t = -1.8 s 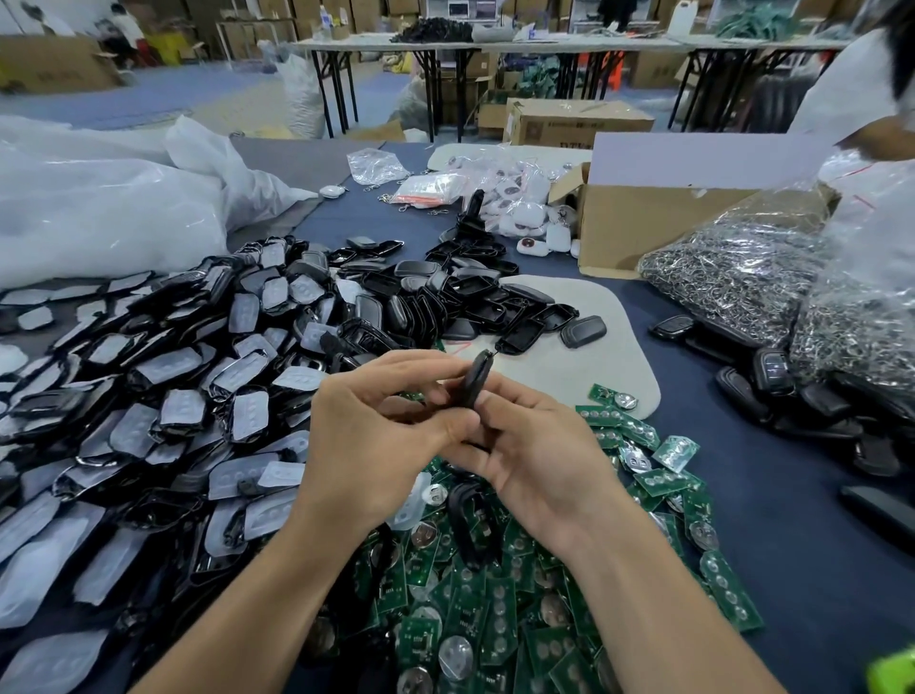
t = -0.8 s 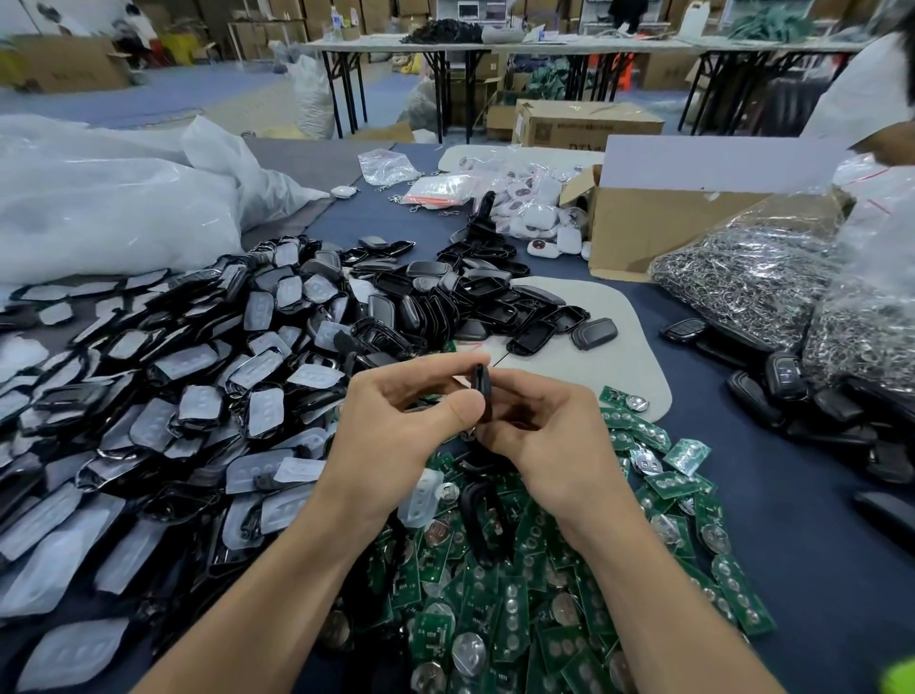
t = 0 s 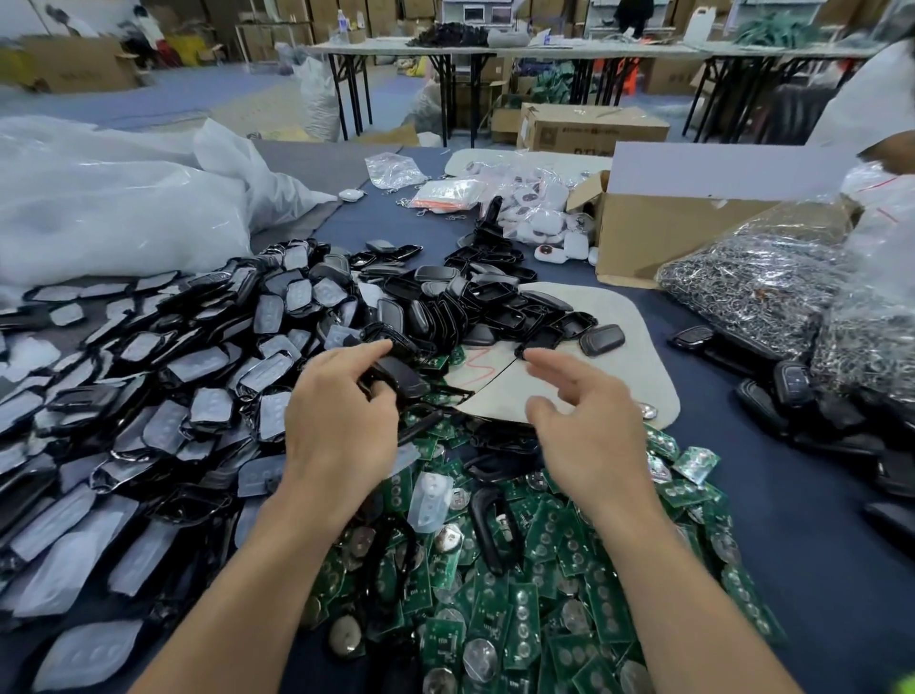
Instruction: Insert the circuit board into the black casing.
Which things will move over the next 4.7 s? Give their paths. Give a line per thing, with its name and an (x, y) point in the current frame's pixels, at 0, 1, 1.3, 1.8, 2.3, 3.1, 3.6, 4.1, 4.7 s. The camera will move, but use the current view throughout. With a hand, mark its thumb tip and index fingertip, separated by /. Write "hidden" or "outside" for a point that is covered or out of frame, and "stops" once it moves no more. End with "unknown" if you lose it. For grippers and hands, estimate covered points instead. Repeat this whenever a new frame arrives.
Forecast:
black key fob casing: hidden (388, 377) (439, 379) (453, 384) (467, 395) (475, 400) (487, 412) (494, 408) (493, 433)
green circuit board: hidden hidden hidden hidden (569, 411) (528, 387) (515, 407) (494, 424) (494, 440)
left hand: (378, 379)/(389, 332) (348, 349)/(373, 333) (351, 364)/(374, 322) (448, 374)/(456, 340) (458, 384)/(468, 353) (464, 398)/(484, 377) (475, 407)/(494, 386) (468, 436)/(493, 385) (467, 452)/(501, 403)
right hand: (535, 396)/(523, 345) (387, 392)/(398, 379) (476, 372)/(449, 376) (569, 418)/(567, 433) (562, 388)/(569, 411) (540, 395)/(533, 391) (530, 391)/(517, 400) (509, 405)/(505, 410) (498, 416)/(513, 435)

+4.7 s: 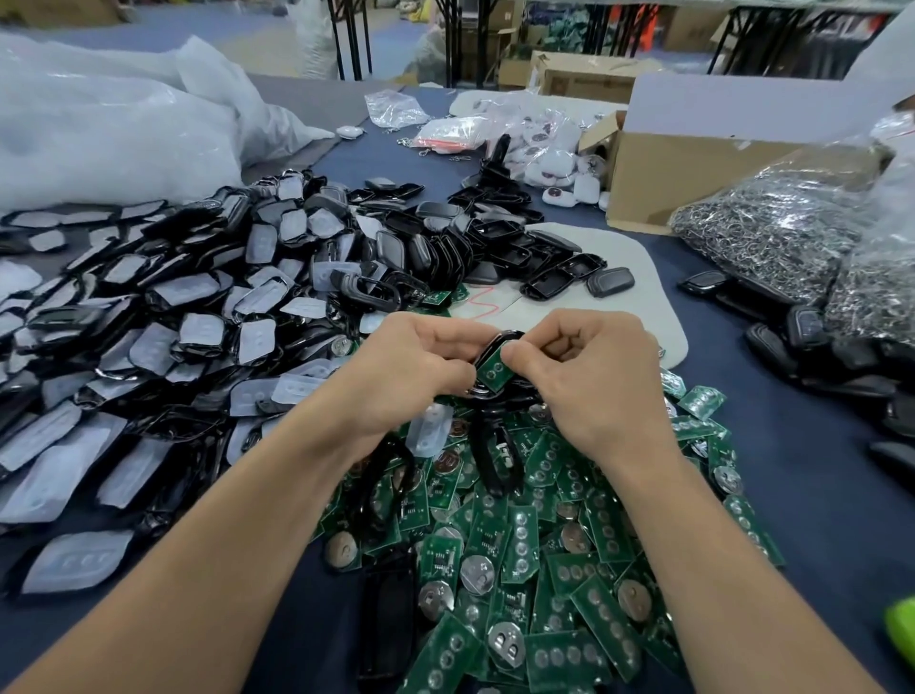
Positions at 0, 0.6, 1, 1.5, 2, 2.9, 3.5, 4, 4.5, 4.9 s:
black key fob casing: (495, 363) (501, 351) (499, 345) (282, 237) (103, 244) (444, 332) (422, 342) (423, 337) (429, 319) (441, 330)
green circuit board: (496, 369) (496, 353) (497, 347) (283, 232) (94, 236) (442, 314) hidden hidden (430, 322) (441, 331)
black key fob cover with button pad: hidden hidden hidden hidden hidden (500, 322) (487, 313) (483, 311) (474, 304) (521, 321)
left hand: (467, 383)/(504, 334) (491, 374)/(510, 322) (478, 364)/(518, 323) (293, 254)/(293, 236) (129, 264)/(117, 244) (458, 333)/(462, 288) (476, 318)/(452, 342) (470, 316)/(452, 334) (473, 318)/(477, 309) (495, 347)/(499, 291)
right hand: (501, 345)/(517, 363) (502, 331)/(505, 348) (509, 353)/(502, 347) (412, 303)/(379, 292) (298, 293)/(267, 294) (487, 347)/(482, 344) (495, 330)/(500, 319) (490, 343)/(487, 331) (515, 315)/(488, 342) (512, 332)/(498, 328)

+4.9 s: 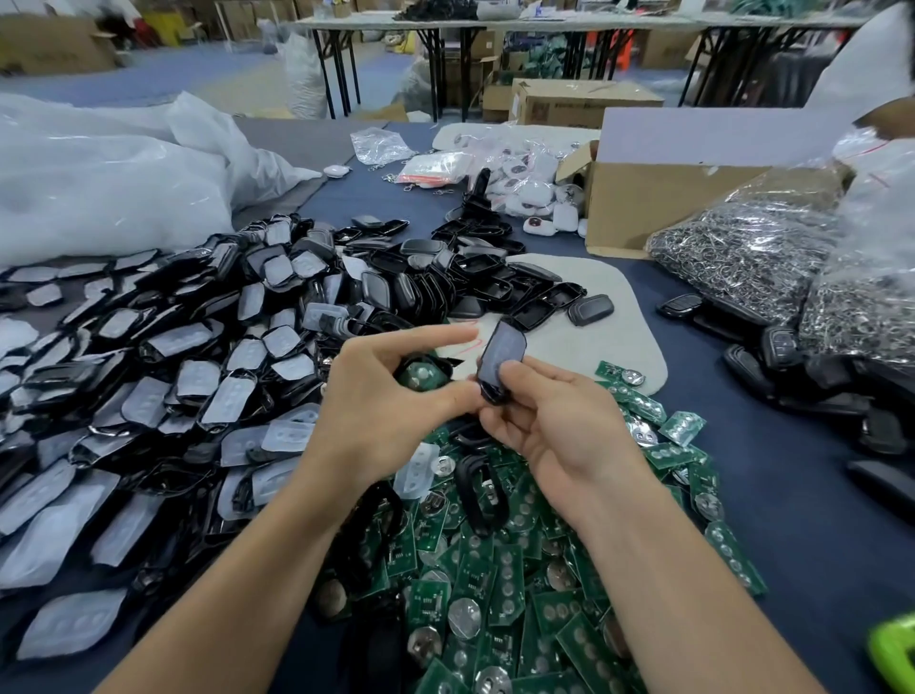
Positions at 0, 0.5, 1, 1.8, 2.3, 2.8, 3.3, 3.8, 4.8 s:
black key fob casing: (422, 373) (397, 369) (402, 377) (445, 369) (451, 376) (454, 368) (459, 363) (472, 386) (453, 374)
green circuit board: (422, 375) (397, 352) (402, 374) (440, 356) hidden hidden hidden hidden hidden
black key fob cover with button pad: (500, 359) (450, 370) (459, 369) (461, 373) (460, 374) (461, 366) (466, 360) (476, 382) (453, 368)
left hand: (475, 387)/(476, 334) (451, 368)/(449, 364) (427, 311)/(459, 324) (439, 375)/(450, 344) (449, 398)/(454, 348) (461, 386)/(463, 329) (464, 382)/(460, 327) (458, 367)/(461, 351) (473, 381)/(469, 341)
right hand: (493, 370)/(478, 367) (466, 384)/(437, 377) (459, 395)/(434, 368) (454, 414)/(456, 373) (454, 417)/(456, 372) (454, 414)/(458, 358) (452, 406)/(461, 353) (462, 411)/(453, 342) (469, 385)/(465, 358)

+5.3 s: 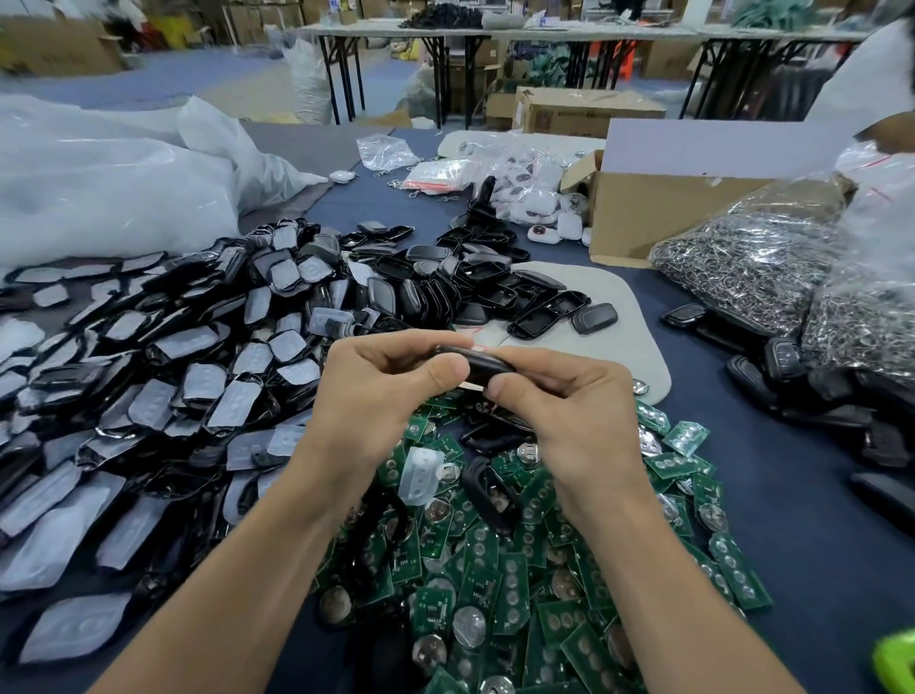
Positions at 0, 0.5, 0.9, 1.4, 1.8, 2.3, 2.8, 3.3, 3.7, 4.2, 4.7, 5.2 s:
black key fob casing: (472, 366) (472, 375) (474, 374) (471, 370) (467, 384) (466, 377) (458, 388) (471, 372) (462, 379) (474, 384) (477, 375) (490, 389)
black key fob cover with button pad: (473, 359) (474, 369) (478, 370) (471, 364) (467, 378) (466, 372) (458, 383) (471, 368) (462, 375) (474, 379) (481, 374) (494, 388)
left hand: (466, 361)/(472, 335) (473, 371)/(478, 352) (454, 381)/(478, 343) (470, 378)/(491, 343) (479, 381)/(503, 349) (492, 390)/(490, 351) (485, 389)/(490, 363) (488, 387)/(490, 340) (496, 394)/(488, 341) (506, 404)/(500, 338) (471, 381)/(485, 316) (491, 414)/(496, 352)
right hand: (486, 383)/(487, 350) (473, 393)/(475, 362) (481, 377)/(470, 375) (490, 388)/(489, 352) (493, 387)/(492, 365) (496, 386)/(494, 359) (482, 396)/(491, 387) (499, 386)/(491, 358) (488, 397)/(478, 369) (479, 415)/(457, 386) (475, 417)/(449, 393) (450, 449)/(461, 447)

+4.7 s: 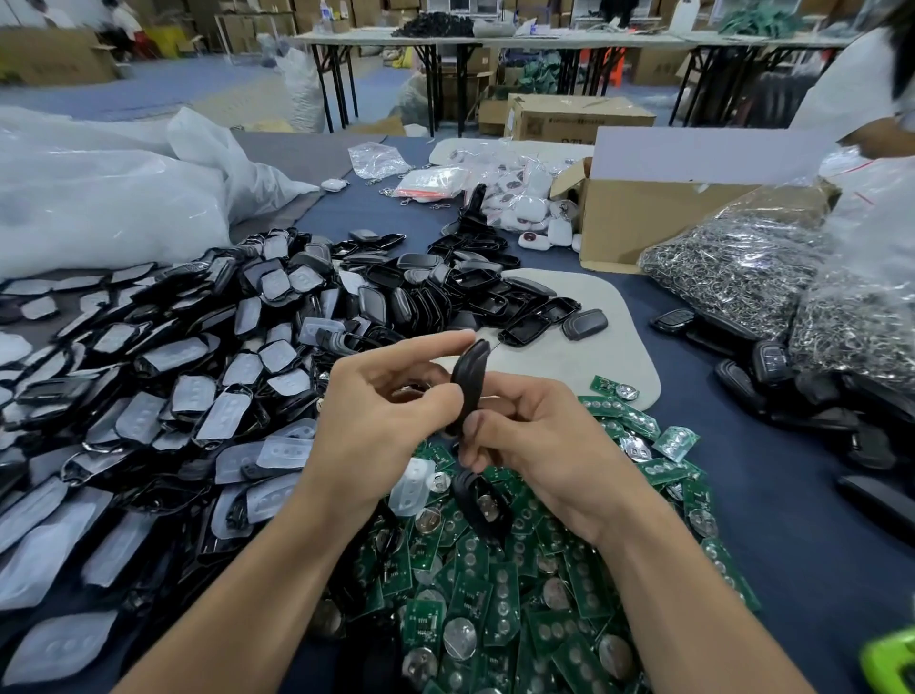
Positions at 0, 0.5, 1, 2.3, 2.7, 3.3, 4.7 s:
black key fob casing: (466, 385) (480, 399) (476, 394) (827, 483) stops
black key fob cover with button pad: (470, 384) (484, 397) (480, 394) (827, 476) stops
green circuit board: hidden hidden hidden hidden hidden (508, 388) (488, 398)
left hand: (459, 392)/(472, 327) (480, 424)/(485, 362) (467, 410)/(485, 354) (386, 359)/(368, 320) (386, 368)/(371, 301) (351, 374)/(346, 321) (370, 347)/(337, 289)
right hand: (465, 427)/(439, 403) (439, 460)/(451, 457) (447, 450)/(445, 410) (454, 421)/(458, 432) (450, 434)/(458, 444) (494, 386)/(487, 383) (492, 384)/(484, 361)

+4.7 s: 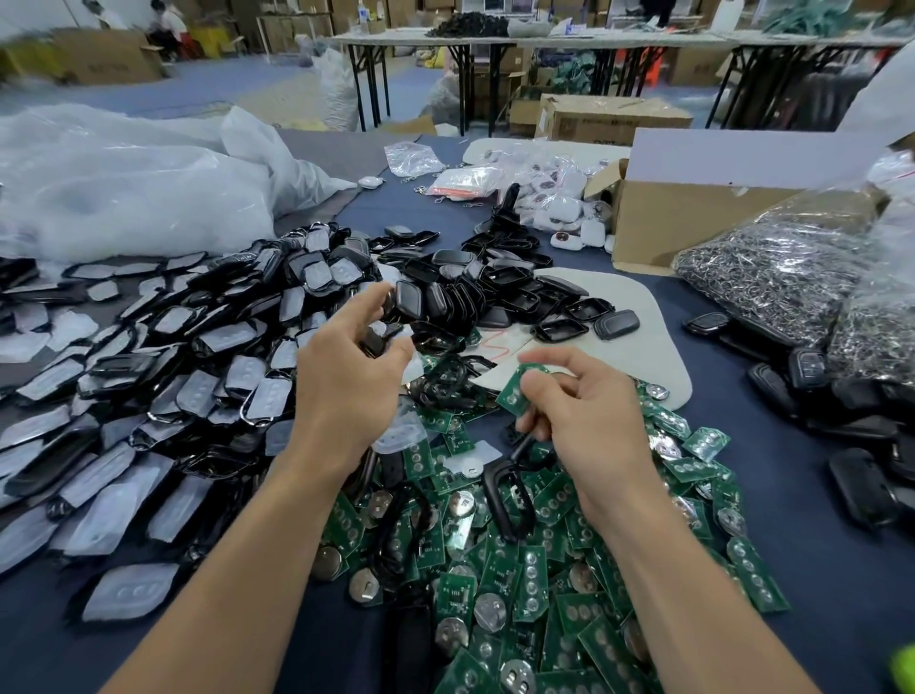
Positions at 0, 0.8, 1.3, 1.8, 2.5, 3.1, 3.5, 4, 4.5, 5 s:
green circuit board: (520, 389) (526, 384) (518, 378) (557, 353) (511, 382) (504, 393) (502, 392) (505, 392) (505, 396) (266, 294)
black key fob casing: hidden hidden (490, 365) (506, 366) (505, 352) (505, 381) (500, 383) (502, 388) (501, 398) (270, 298)
left hand: (408, 337)/(379, 280) (405, 265)/(397, 213) (496, 382)/(503, 344) (501, 390)/(508, 336) (495, 364)/(523, 351) (471, 388)/(499, 376) (469, 392)/(496, 380) (498, 411)/(498, 390) (491, 417)/(522, 367) (281, 312)/(250, 282)
right hand: (524, 377)/(518, 354) (533, 372)/(532, 370) (523, 366)/(520, 365) (563, 346)/(568, 344) (521, 367)/(515, 373) (516, 376)/(522, 370) (514, 371)/(520, 384) (504, 380)/(518, 389) (503, 397)/(505, 378) (423, 406)/(394, 384)

